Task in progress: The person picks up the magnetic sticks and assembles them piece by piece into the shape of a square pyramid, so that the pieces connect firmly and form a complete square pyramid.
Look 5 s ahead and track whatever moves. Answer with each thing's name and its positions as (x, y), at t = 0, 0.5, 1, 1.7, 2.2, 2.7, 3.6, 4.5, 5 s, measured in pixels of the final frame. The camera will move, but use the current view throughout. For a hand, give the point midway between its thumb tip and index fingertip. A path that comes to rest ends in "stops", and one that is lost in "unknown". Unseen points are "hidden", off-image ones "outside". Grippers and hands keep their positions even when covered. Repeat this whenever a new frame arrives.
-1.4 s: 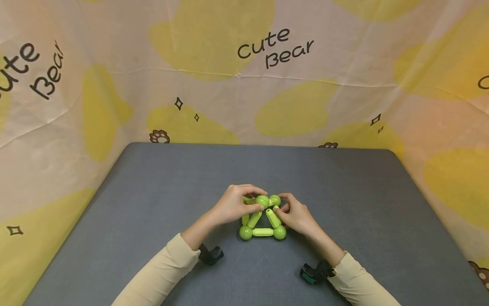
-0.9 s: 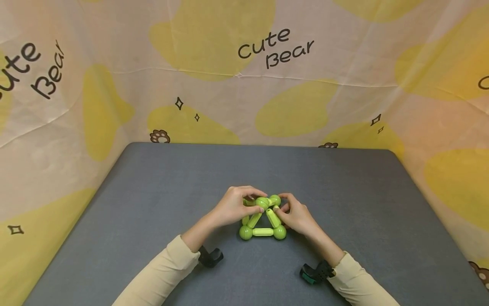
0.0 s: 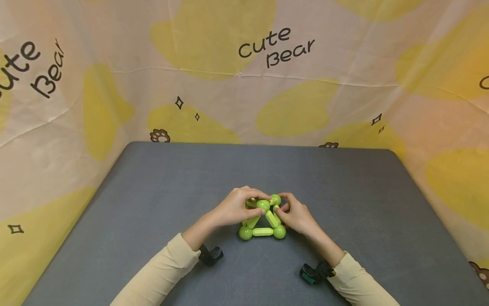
left hand: (265, 206) (265, 206) (265, 207) (263, 207) (262, 207) (262, 207) (260, 208) (249, 207) (236, 208)
right hand: (274, 203) (274, 202) (269, 201) (267, 203) (265, 206) (265, 205) (264, 206) (271, 202) (278, 206)

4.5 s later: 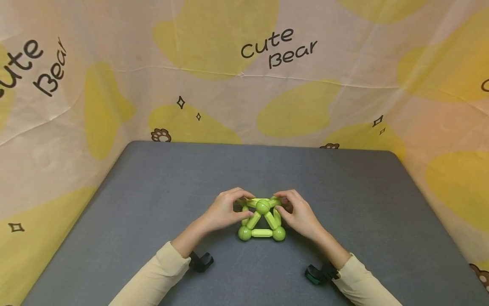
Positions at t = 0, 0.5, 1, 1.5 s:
left hand: (251, 207) (237, 208) (241, 212) (243, 204)

